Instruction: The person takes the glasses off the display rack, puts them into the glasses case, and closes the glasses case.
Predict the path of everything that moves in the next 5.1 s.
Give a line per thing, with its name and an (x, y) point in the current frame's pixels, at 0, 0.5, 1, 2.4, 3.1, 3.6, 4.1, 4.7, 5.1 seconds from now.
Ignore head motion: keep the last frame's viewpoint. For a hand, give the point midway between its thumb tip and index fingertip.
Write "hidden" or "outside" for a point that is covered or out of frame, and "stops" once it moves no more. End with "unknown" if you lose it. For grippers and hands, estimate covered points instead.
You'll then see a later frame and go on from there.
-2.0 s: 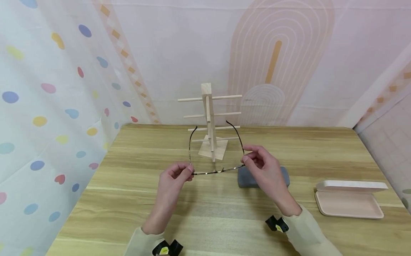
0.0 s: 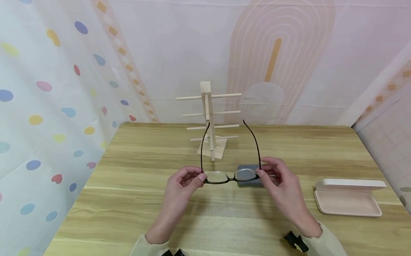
black-framed eyeglasses: (232, 179) (240, 179) (244, 180) (250, 179) stops
left hand: (195, 174) (203, 173) (208, 172) (214, 171) stops
right hand: (249, 165) (258, 166) (263, 170) (266, 175) (266, 177) stops

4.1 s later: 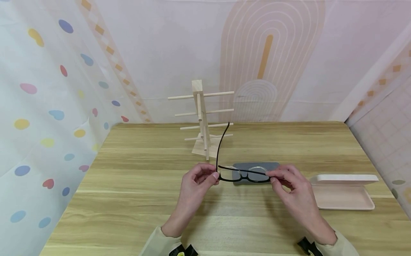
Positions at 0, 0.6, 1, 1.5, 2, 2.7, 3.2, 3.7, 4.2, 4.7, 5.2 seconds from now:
black-framed eyeglasses: (245, 178) (244, 178) (243, 178) (242, 178) (242, 179) (243, 179) (243, 179) (243, 179) (243, 179) (247, 180) (256, 182)
left hand: (208, 172) (208, 172) (207, 170) (207, 170) (208, 171) (211, 174) (211, 175) (211, 176) (210, 177) (214, 178) (224, 178)
right hand: (260, 177) (259, 177) (259, 177) (258, 177) (257, 177) (259, 178) (259, 178) (258, 177) (257, 177) (262, 178) (272, 181)

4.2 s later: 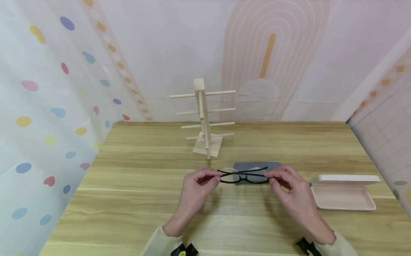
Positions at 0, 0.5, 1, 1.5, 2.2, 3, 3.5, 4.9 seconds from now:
black-framed eyeglasses: (244, 178) (248, 180) (257, 182) (264, 182) (271, 185) (283, 188) (291, 189) (320, 189)
left hand: (211, 176) (215, 177) (225, 178) (229, 178) (234, 179) (245, 184) (252, 184) (279, 184)
right hand: (258, 177) (263, 178) (274, 180) (280, 181) (288, 179) (300, 182) (304, 182) (335, 183)

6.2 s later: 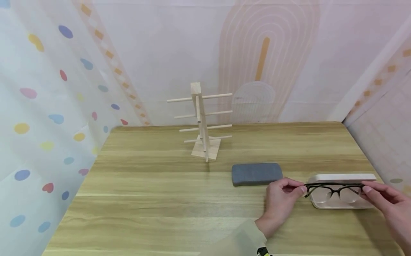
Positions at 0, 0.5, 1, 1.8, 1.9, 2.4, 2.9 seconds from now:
black-framed eyeglasses: (336, 191) (342, 192) (344, 192) (342, 192) (341, 192) (340, 192) (339, 195)
left hand: (295, 185) (301, 186) (304, 187) (304, 188) (303, 188) (302, 188) (299, 186)

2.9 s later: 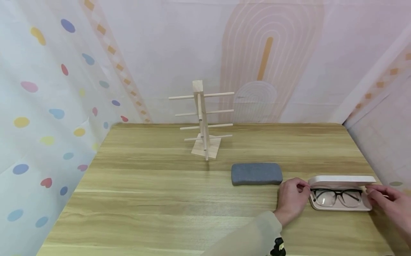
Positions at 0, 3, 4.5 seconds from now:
left hand: (299, 186) (310, 186) (308, 191)

